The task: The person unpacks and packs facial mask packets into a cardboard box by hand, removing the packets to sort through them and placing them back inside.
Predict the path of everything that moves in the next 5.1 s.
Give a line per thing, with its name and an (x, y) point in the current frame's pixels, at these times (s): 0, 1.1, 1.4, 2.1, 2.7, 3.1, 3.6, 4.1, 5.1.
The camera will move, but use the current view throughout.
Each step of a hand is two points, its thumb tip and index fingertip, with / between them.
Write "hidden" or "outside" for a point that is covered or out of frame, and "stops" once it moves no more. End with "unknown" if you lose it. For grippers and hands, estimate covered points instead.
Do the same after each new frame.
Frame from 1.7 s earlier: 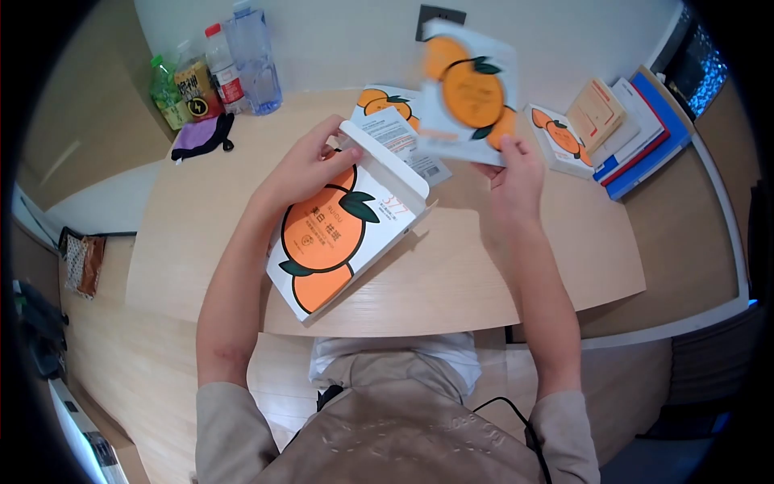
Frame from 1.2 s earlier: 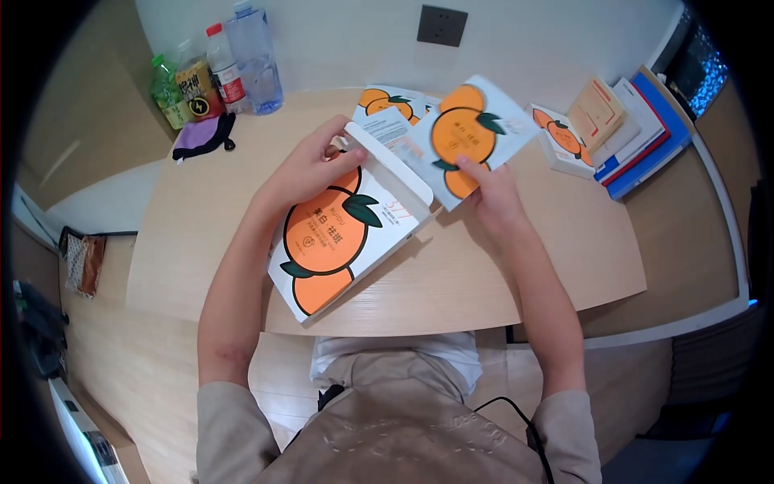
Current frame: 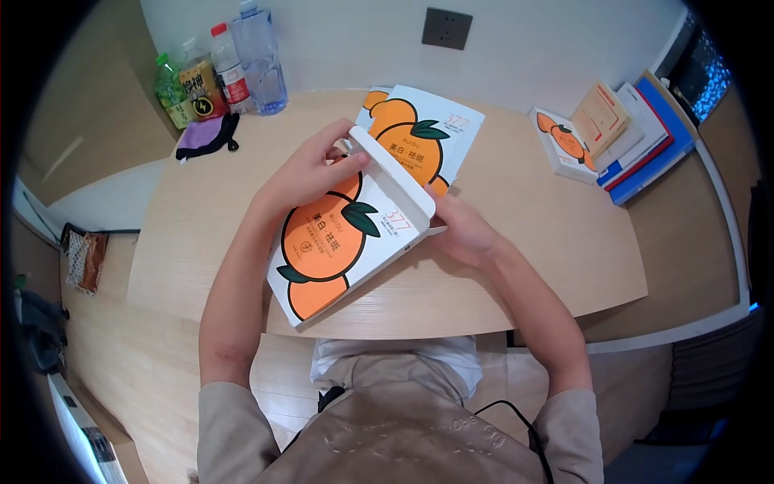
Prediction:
orange-print facial mask packet: (403, 146) (403, 146) (403, 146) (427, 164) (431, 169) (436, 144) (463, 140) (499, 151) (391, 171)
left hand: (368, 158)/(363, 141) (374, 165)/(369, 139) (374, 167)/(372, 141) (364, 157)/(361, 142) (362, 155)/(357, 143) (350, 143)/(348, 137) (314, 126)/(334, 128) (307, 150)/(337, 126) (337, 164)/(366, 151)
right hand: (418, 188)/(401, 197) (418, 203)/(403, 200) (438, 169)/(431, 151) (417, 208)/(440, 177) (420, 208)/(425, 177) (451, 167)/(454, 168) (499, 147)/(486, 136) (497, 159)/(480, 135) (466, 168)/(461, 141)

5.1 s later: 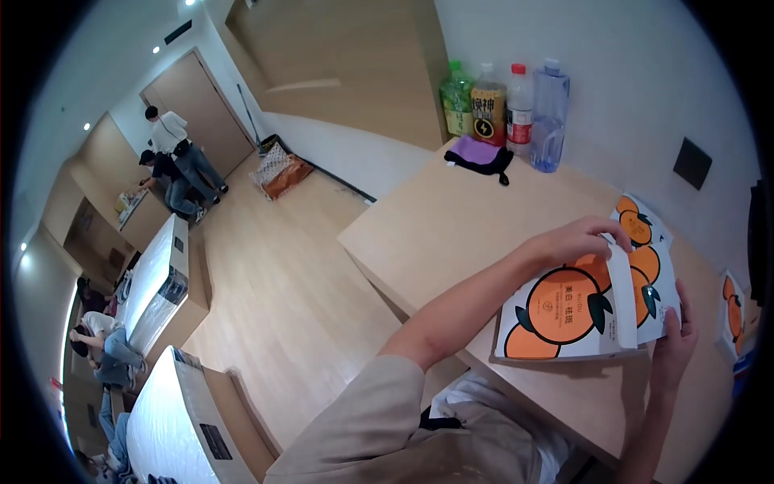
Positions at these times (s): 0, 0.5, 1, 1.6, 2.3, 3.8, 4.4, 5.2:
orange-print facial mask packet: (636, 226) (636, 226) (642, 240) (642, 299) (660, 305) hidden hidden hidden
orange-print facial mask packet: hidden hidden hidden (644, 246) (644, 246) (644, 246) (642, 299) (642, 306)
left hand: (604, 257)/(624, 257) (614, 253)/(627, 251) (619, 249)/(615, 259) (613, 257)/(616, 262) (610, 257)/(616, 263) (619, 259)/(620, 267) stops
right hand: (672, 306)/(677, 282) (665, 302)/(660, 292) (636, 287)/(644, 264) (637, 294)/(660, 270) (677, 291)/(675, 283) (620, 306)/(610, 297) (630, 300)/(640, 275) (668, 295)/(674, 295)

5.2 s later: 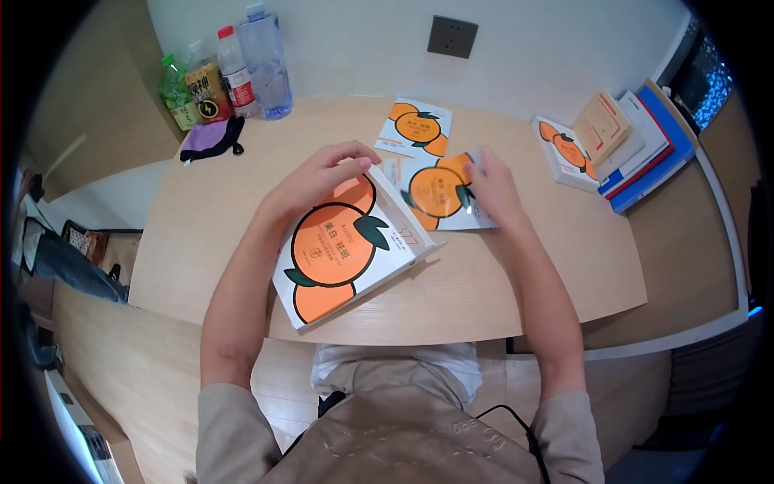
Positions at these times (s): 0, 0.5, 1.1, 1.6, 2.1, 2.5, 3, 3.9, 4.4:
orange-print facial mask packet: (440, 191) (461, 173) (461, 152) (466, 154) (424, 219) (411, 210) hidden hidden hidden
orange-print facial mask packet: (416, 127) (416, 127) (416, 127) (416, 127) (416, 127) (416, 127) (416, 127) (399, 143) (406, 202)
right hand: (465, 167)/(475, 163) (503, 140)/(495, 134) (507, 135)/(499, 128) (510, 133)/(501, 126) (422, 185)/(409, 182) (424, 181)/(420, 189) (407, 203)/(403, 214) (402, 186)/(406, 167) (410, 192)/(417, 160)

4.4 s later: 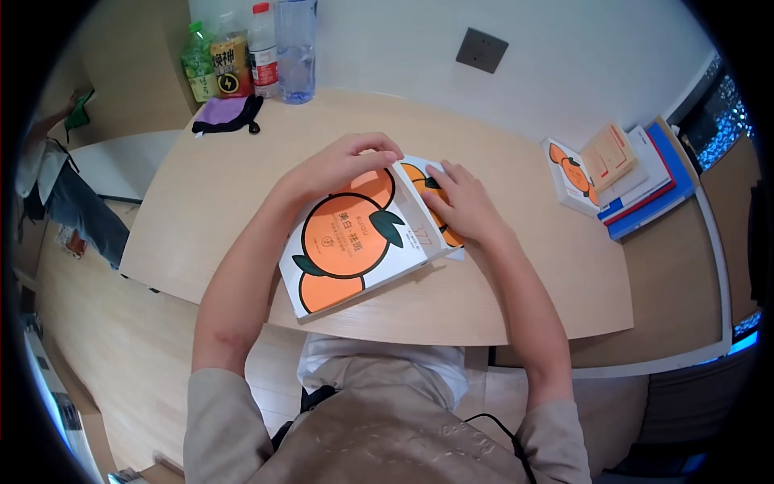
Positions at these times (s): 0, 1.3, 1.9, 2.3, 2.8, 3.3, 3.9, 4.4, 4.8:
white cardboard mask box with orange print: (353, 238) (352, 232) (353, 240) (352, 237) (352, 237) (385, 184) (440, 184) stops
orange-print facial mask packet: (429, 202) (453, 187) (433, 208) (436, 205) hidden hidden hidden hidden hidden
left hand: (391, 156)/(397, 162) (385, 149)/(390, 156) (397, 164)/(401, 168) (392, 155)/(396, 160) (393, 150)/(396, 158) (362, 89)/(360, 90) (410, 151)/(396, 91) (412, 144)/(406, 118) (412, 139)/(412, 120)
right hand: (424, 194)/(435, 165) (469, 174)/(463, 171) (421, 193)/(410, 186) (424, 199)/(416, 199) (420, 208)/(401, 195) (491, 152)/(478, 128) (527, 181)/(515, 155) (526, 167)/(511, 150) (525, 165)/(509, 144)

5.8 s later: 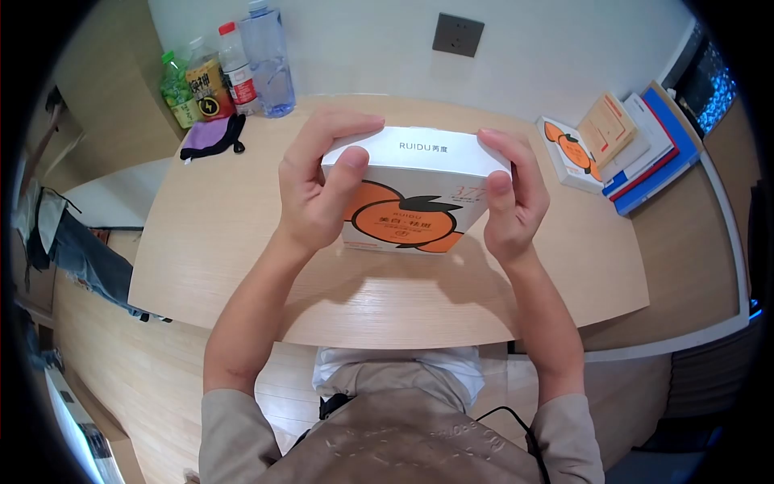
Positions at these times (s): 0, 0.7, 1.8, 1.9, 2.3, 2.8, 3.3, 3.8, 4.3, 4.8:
white cardboard mask box with orange print: (411, 194) (413, 193) (415, 197) (415, 198) (415, 192) (408, 193) (405, 186) (408, 194) (423, 197) (454, 155)
left hand: (367, 152)/(374, 120) (366, 158)/(374, 137) (359, 159)/(373, 134) (358, 161)/(372, 134) (362, 152)/(375, 123) (345, 121)/(369, 110) (370, 141)/(352, 91) (345, 122)/(349, 137) (365, 132)/(370, 146) (339, 118)/(350, 120)
right hand: (486, 175)/(484, 136) (487, 175)/(481, 149) (495, 179)/(486, 154) (494, 180)/(486, 155) (491, 169)/(485, 136) (493, 170)/(482, 138) (448, 164)/(483, 110) (446, 150)/(444, 131) (476, 140)/(473, 117) (502, 131)/(477, 127)

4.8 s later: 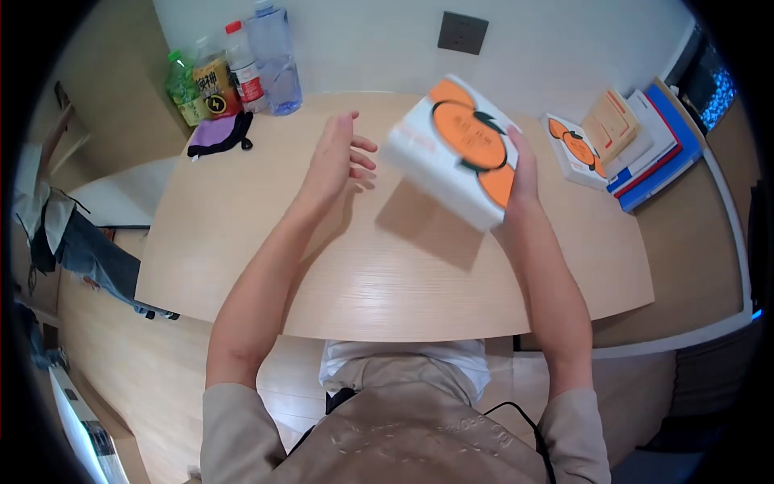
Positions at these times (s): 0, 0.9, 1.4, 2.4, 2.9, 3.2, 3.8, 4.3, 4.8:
white cardboard mask box with orange print: (460, 151) (450, 213) (459, 209) (436, 193) (408, 208) (408, 213) (403, 228) stops
left hand: (346, 114)/(358, 117) (384, 134)/(385, 168) (373, 120)/(387, 157) (376, 138)/(394, 154) (377, 137)/(384, 146) (382, 141)/(385, 145) (384, 158)/(385, 140) stops
right hand: (507, 127)/(483, 123) (461, 144)/(447, 153) (480, 140)/(460, 141) (469, 144)/(447, 153) (461, 141)/(443, 154) (463, 142)/(450, 152) (451, 160)/(444, 168) (455, 158)/(442, 167) (451, 166)/(429, 171)

